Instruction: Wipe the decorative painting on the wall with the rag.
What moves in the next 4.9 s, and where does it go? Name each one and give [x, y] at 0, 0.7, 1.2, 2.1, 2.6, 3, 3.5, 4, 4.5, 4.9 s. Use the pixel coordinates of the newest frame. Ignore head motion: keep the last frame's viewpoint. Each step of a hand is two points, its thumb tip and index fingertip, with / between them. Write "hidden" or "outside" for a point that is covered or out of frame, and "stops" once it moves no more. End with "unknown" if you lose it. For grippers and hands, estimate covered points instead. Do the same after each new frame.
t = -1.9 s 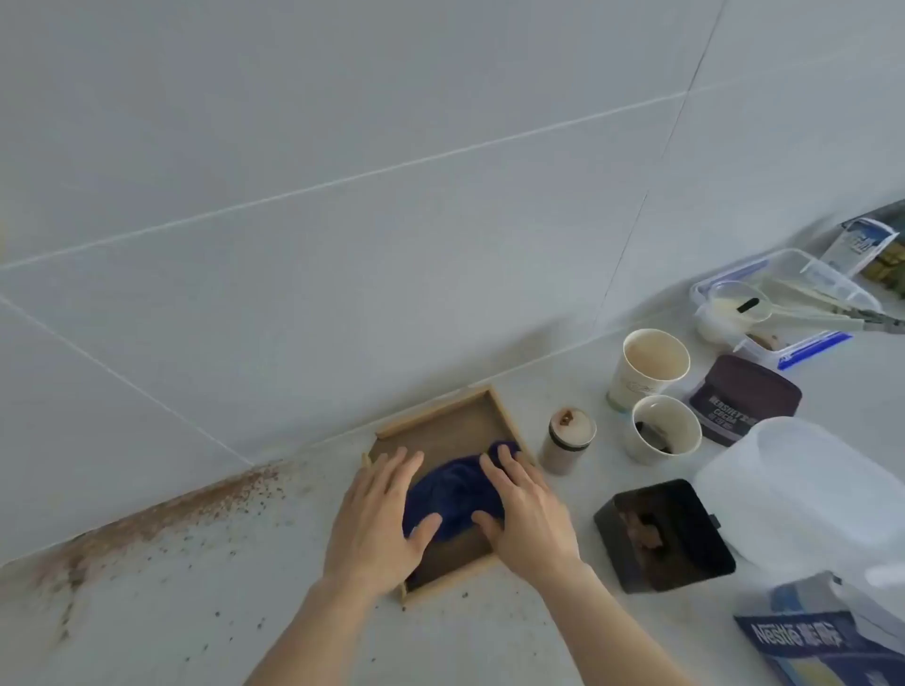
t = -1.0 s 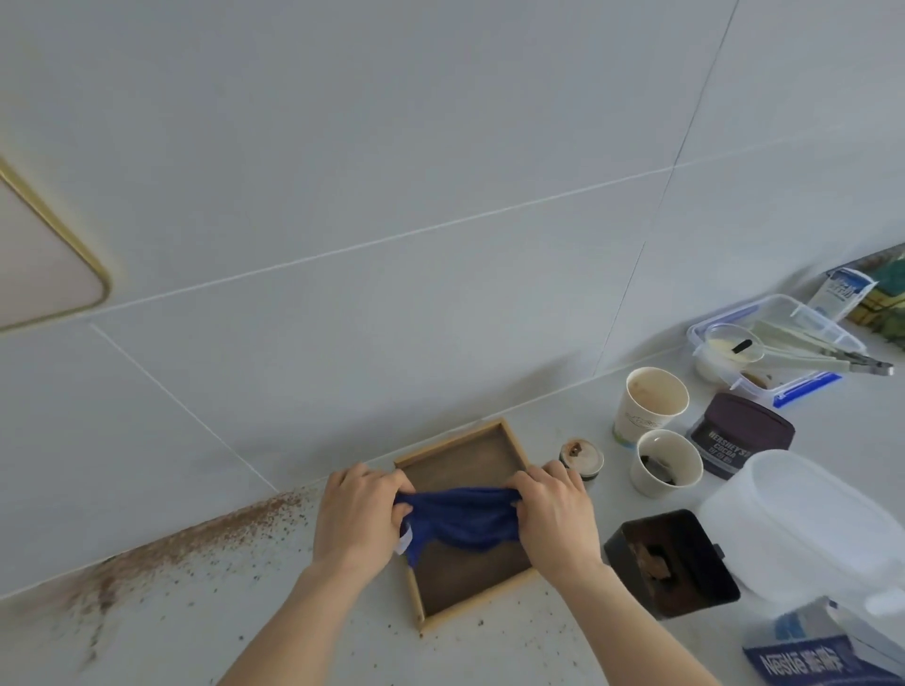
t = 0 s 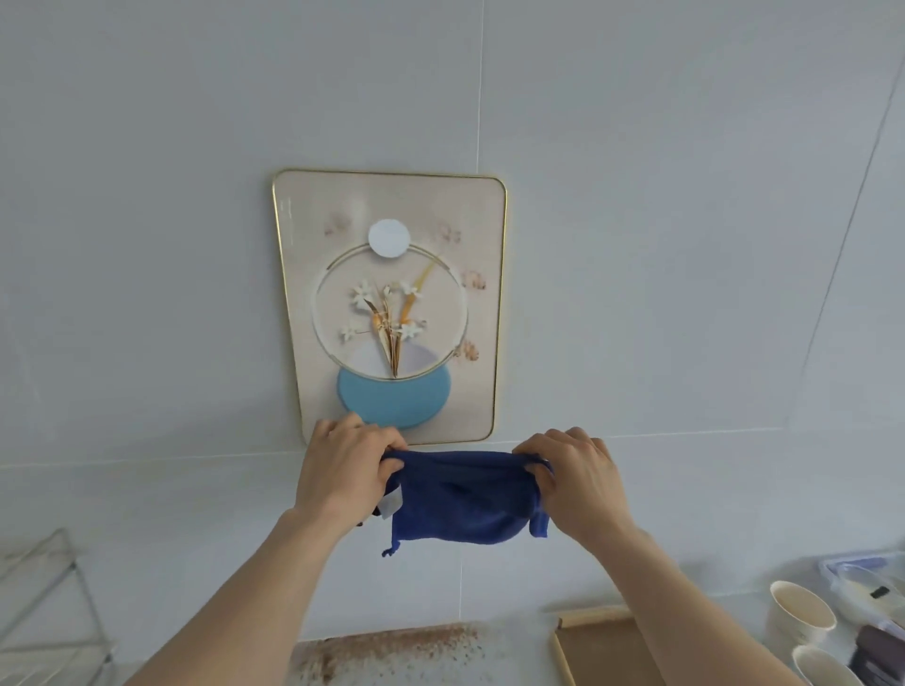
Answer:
dark blue rag: [464, 494] [451, 433] [463, 426] [462, 349] [471, 359] [473, 344] [477, 368] [455, 283] [477, 278] [483, 350]
left hand: [399, 445]/[403, 444] [402, 401]/[409, 395] [447, 401]/[457, 372] [426, 333]/[428, 294] [424, 333]/[427, 295] [425, 334]/[427, 294] [426, 333]/[429, 295] [427, 307]/[411, 259] stops
right hand: [544, 466]/[517, 460] [520, 405]/[500, 402] [466, 402]/[465, 392] [464, 366]/[448, 339] [473, 370]/[457, 349] [479, 357]/[461, 333] [486, 391]/[460, 377] [463, 296]/[451, 274] [486, 288]/[475, 265] [495, 356]/[471, 346]

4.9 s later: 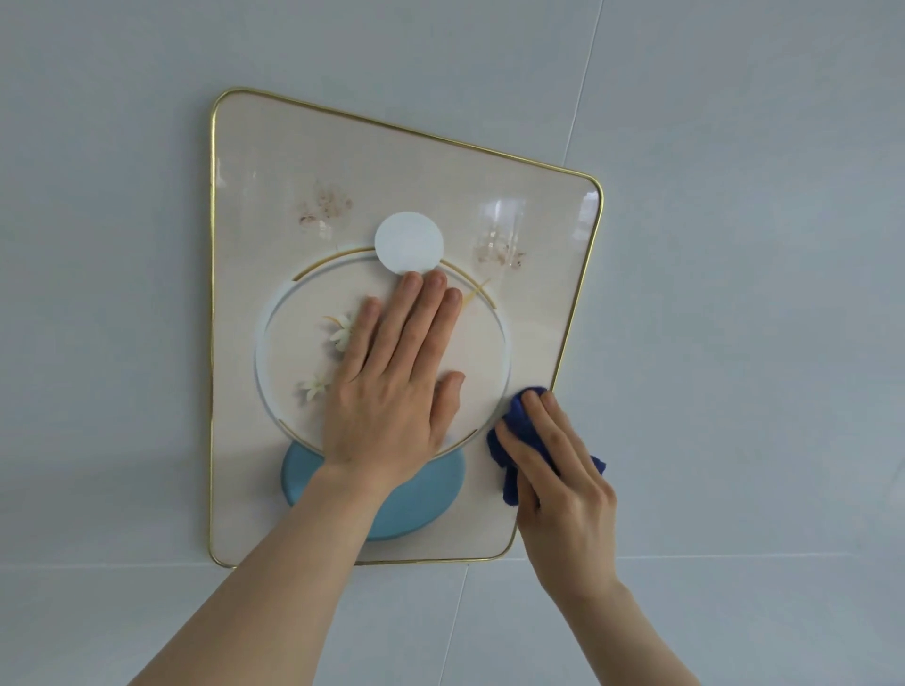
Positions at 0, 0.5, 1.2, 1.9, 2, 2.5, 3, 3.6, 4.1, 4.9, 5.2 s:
dark blue rag: [526, 438] [549, 476] [504, 252] [519, 276] [526, 283] [514, 307] [520, 418] [313, 213] [391, 193] [334, 229] [422, 248]
left hand: [448, 359]/[439, 284] [456, 363]/[440, 282] [456, 340]/[439, 256] [459, 343]/[441, 259] [458, 343]/[442, 259] [456, 339]/[440, 258] [386, 306]/[327, 173] [333, 306]/[225, 174] [340, 319]/[224, 174] stops
right hand: [539, 447]/[504, 425] [557, 460]/[531, 436] [503, 267]/[486, 227] [523, 288]/[500, 262] [536, 295]/[511, 269] [523, 322]/[496, 291] [536, 385]/[529, 347] [316, 238]/[284, 207] [382, 214]/[370, 182] [324, 254]/[299, 230] [424, 266]/[405, 246]

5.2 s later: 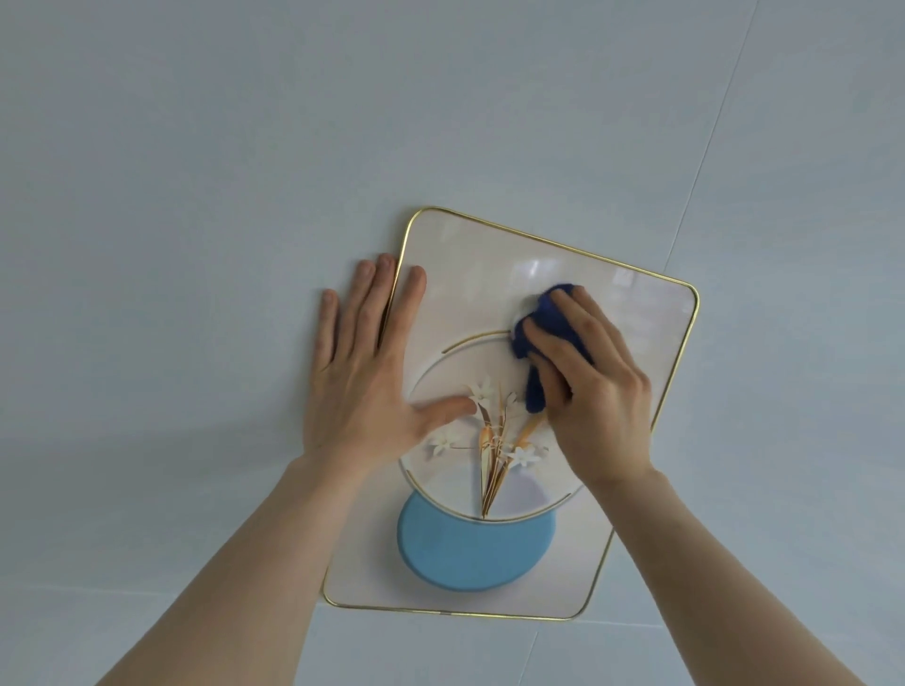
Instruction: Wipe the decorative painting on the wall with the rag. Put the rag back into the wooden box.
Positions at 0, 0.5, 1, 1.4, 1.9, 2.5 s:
dark blue rag: [550, 334] [548, 363] [595, 601] outside outside outside
left hand: [473, 391]/[401, 263] [471, 394]/[401, 264] [497, 488]/[483, 445] outside outside outside
right hand: [550, 349]/[535, 331] [549, 379]/[538, 365] [592, 545]/[570, 542] [711, 667]/[688, 663] outside outside

